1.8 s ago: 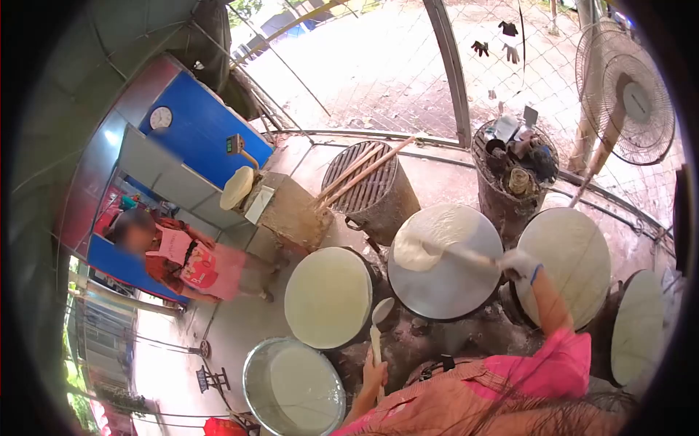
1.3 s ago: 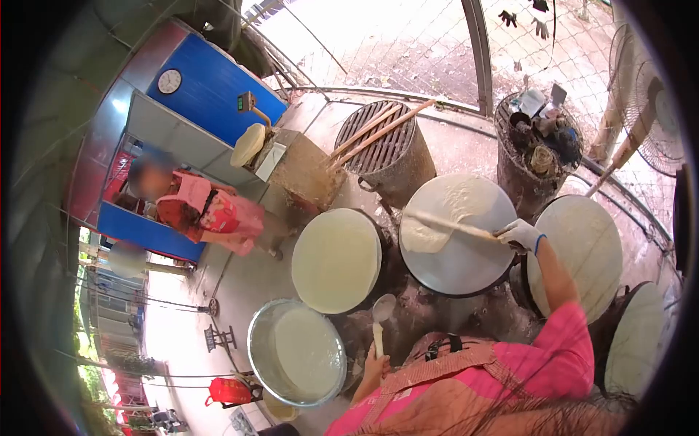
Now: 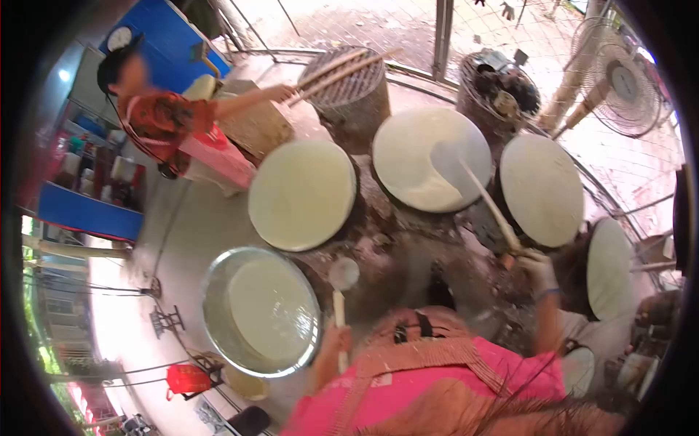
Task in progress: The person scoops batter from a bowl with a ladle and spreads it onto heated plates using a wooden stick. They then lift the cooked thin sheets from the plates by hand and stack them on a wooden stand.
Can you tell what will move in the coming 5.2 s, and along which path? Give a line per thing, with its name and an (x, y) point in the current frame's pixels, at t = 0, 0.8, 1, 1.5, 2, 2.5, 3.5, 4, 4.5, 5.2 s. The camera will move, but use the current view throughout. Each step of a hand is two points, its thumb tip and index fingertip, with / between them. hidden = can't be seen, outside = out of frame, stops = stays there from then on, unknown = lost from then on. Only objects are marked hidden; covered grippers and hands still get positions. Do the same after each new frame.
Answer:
metal ladle with pale handle: (339, 303) (324, 319) (335, 312) (359, 304) (390, 293) (366, 286) (392, 194) (395, 250) (434, 285) (473, 319)
flat wooden spreading stick: (491, 206) (465, 218) (437, 220) (467, 227) (483, 158) (495, 162) (499, 198) (434, 220) (491, 262) (531, 366)
left hand: (348, 328)/(342, 318) (324, 355)/(322, 364) (333, 349)/(330, 359) (353, 332)/(347, 343) (381, 316)/(375, 327) (362, 318)/(355, 329) (404, 209)/(396, 213) (397, 257)/(392, 265) (425, 293)/(415, 305) (464, 319)/(450, 320)
right hand: (520, 260)/(517, 253) (466, 247)/(467, 245) (447, 241)/(450, 236) (476, 246)/(477, 245) (490, 180)/(492, 179) (487, 208)/(485, 205) (500, 218)/(503, 215) (465, 271)/(471, 271) (497, 319)/(502, 310) (490, 394)/(497, 396)

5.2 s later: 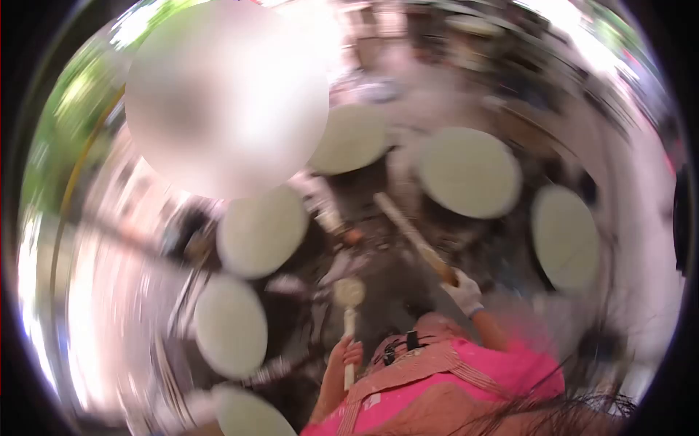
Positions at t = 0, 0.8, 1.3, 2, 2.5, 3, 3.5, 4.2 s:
metal ladle with pale handle: (349, 324) outside outside outside outside outside outside outside
flat wooden spreading stick: (416, 240) outside outside (174, 390) (197, 411) outside outside outside
thin round pancake sheet: (251, 416) (251, 416) outside (160, 381) (172, 373) stops
left hand: (348, 333)/(346, 348) outside outside outside outside outside outside outside
right hand: (443, 284)/(450, 271) outside/(295, 434) outside (154, 351)/(156, 348) (201, 401)/(201, 398) outside outside outside

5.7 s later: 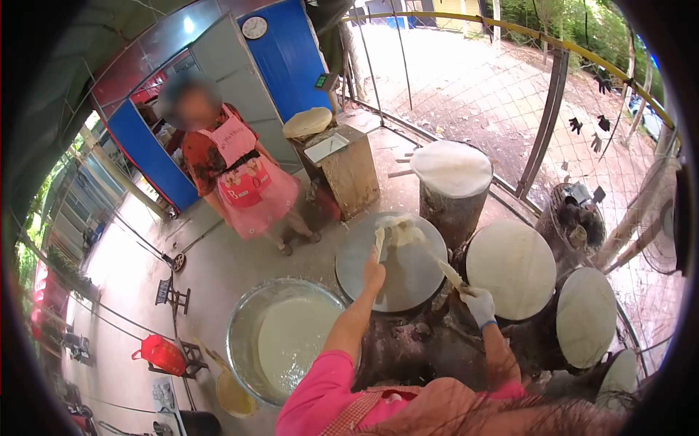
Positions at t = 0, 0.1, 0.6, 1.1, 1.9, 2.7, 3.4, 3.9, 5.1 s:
metal ladle with pale handle: (379, 240) (380, 241) (341, 284) (331, 315) (335, 316) (322, 365) (326, 380) (316, 394) (316, 394)
flat wooden spreading stick: (441, 262) (434, 234) (414, 243) (407, 253) (392, 251) (382, 256) (399, 260) (449, 288) (435, 292)
left hand: (379, 261)/(373, 244) (379, 263)/(374, 245) (341, 311)/(334, 288) (332, 342)/(325, 319) (342, 348)/(326, 329) (342, 384)/(326, 376) (348, 396)/(335, 389) (329, 412)/(323, 409) (318, 420)/(313, 427)
right hand: (457, 292)/(457, 286) (446, 286)/(446, 279) (429, 265)/(429, 262) (419, 283)/(418, 280) (430, 264)/(426, 264) (428, 256)/(425, 258) (433, 250)/(435, 251) (489, 320)/(488, 318) (446, 318)/(450, 316)

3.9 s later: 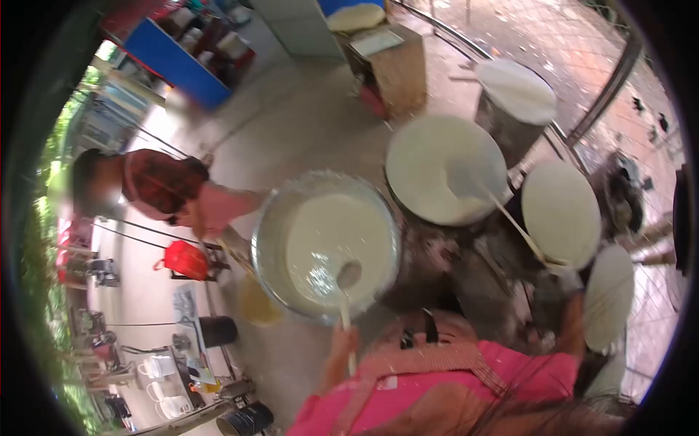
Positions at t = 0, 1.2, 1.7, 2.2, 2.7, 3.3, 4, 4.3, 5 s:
metal ladle with pale handle: (345, 308) (349, 313) (370, 303) (384, 302) (354, 302) (369, 255) (389, 256) (373, 282) (325, 303)
flat wooden spreading stick: (507, 216) (489, 215) (495, 177) (503, 156) (462, 199) (509, 205) (444, 237) (426, 240) (351, 305)
left hand: (355, 331)/(349, 326) (347, 343)/(339, 351) (361, 324)/(356, 334) (384, 323)/(375, 333) (352, 315)/(345, 324) (370, 264)/(361, 274) (392, 252)/(386, 268) (368, 293)/(366, 301) (329, 303)/(324, 309)
right hand: (539, 264)/(537, 262) (494, 247)/(498, 246) (502, 225)/(502, 226) (499, 175)/(500, 177) (475, 232)/(472, 227) (503, 223)/(506, 221) (468, 287)/(476, 280) (455, 297)/(461, 287) (381, 330)/(395, 327)

